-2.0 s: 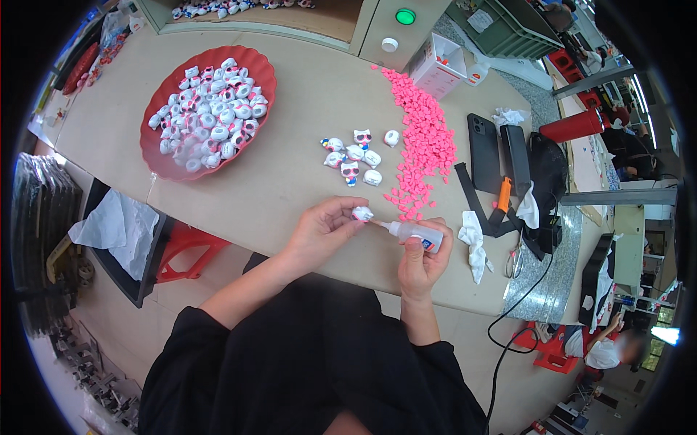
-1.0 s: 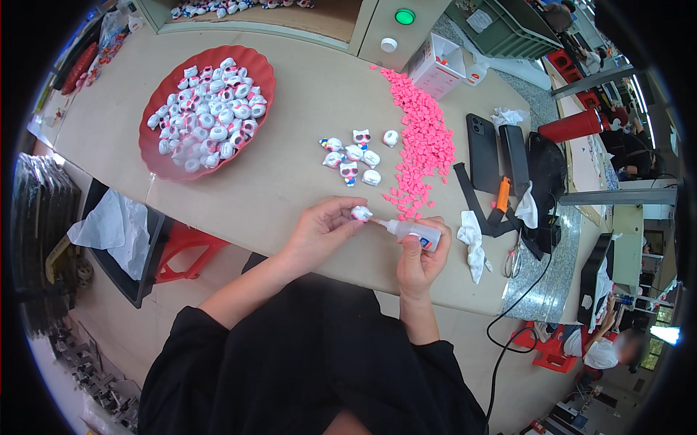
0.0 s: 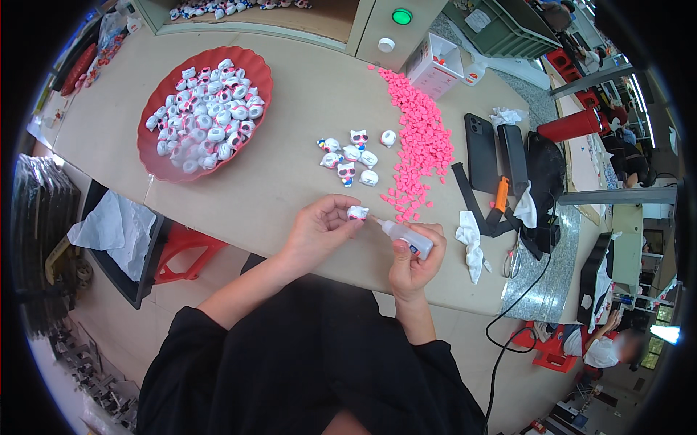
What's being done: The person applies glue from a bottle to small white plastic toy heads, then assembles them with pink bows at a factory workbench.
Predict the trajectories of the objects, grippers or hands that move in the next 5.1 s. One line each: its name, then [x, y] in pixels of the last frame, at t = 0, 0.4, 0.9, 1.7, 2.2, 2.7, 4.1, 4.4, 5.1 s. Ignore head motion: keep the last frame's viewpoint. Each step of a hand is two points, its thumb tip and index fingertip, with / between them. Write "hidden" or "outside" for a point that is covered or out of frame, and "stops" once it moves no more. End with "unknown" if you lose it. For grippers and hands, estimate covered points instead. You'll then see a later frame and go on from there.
small translucent glue bottle: [407, 236] [409, 236] [409, 237] [454, 223] [455, 231] [422, 230] [394, 240] [388, 244] [391, 239]
right hand: [396, 242]/[417, 229] [398, 241]/[418, 228] [399, 241]/[415, 228] [449, 230]/[463, 213] [440, 231]/[450, 222] [415, 222]/[419, 216] [369, 226]/[370, 215] stops

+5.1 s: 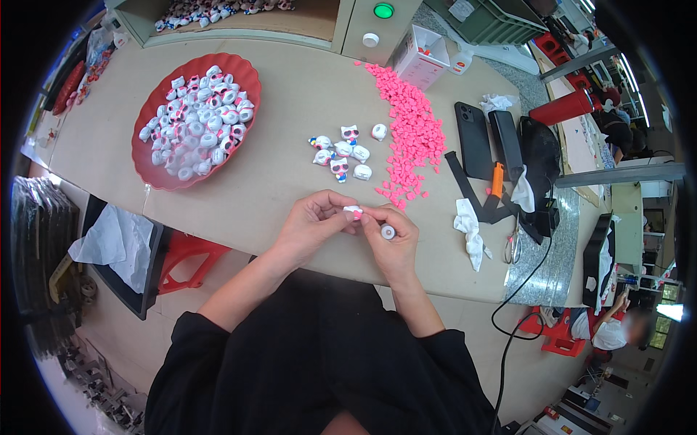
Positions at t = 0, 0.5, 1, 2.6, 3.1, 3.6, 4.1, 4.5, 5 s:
small translucent glue bottle: [388, 232] [381, 237] [398, 215] [412, 225] stops
white cat toy head: [363, 172] [363, 172] [363, 172] [358, 207] stops
left hand: [354, 213]/[357, 207] [353, 214]/[358, 206] [311, 164]/[314, 145] [359, 217]/[365, 200] stops
right hand: [366, 220]/[364, 211] [366, 224]/[370, 216] [401, 216]/[403, 201] [410, 231]/[420, 219] [405, 231]/[416, 219] [402, 231]/[416, 217] stops

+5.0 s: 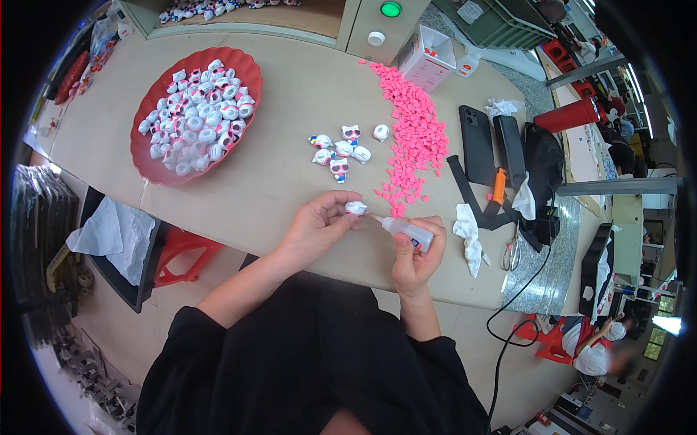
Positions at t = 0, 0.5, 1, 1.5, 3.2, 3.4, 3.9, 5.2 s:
small translucent glue bottle: [408, 232] [405, 232] [417, 226] [429, 220] [421, 232] [410, 235] [399, 232] [378, 241]

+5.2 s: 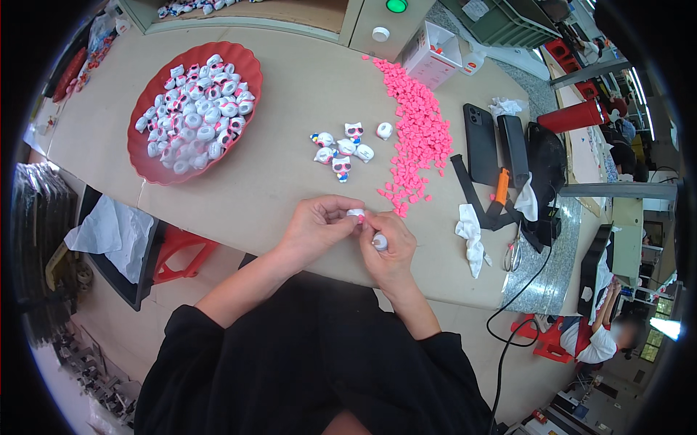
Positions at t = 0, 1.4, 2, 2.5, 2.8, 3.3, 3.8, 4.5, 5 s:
small translucent glue bottle: [380, 241] [395, 218] [433, 220] [413, 232] [413, 233] [413, 234] stops
white cat toy with blue body: [325, 156] [325, 156] [348, 205] [358, 214] stops
left hand: [358, 219]/[363, 208] [294, 157]/[297, 139] [351, 216]/[358, 193] [357, 228]/[366, 206] [354, 228]/[363, 203] stops
right hand: [366, 228]/[369, 220] [383, 225]/[393, 209] [442, 230]/[442, 215] [414, 237]/[420, 225] [413, 238]/[422, 226] [413, 240]/[420, 228] [409, 239]/[419, 227] [398, 241]/[415, 230] [400, 242]/[418, 231]

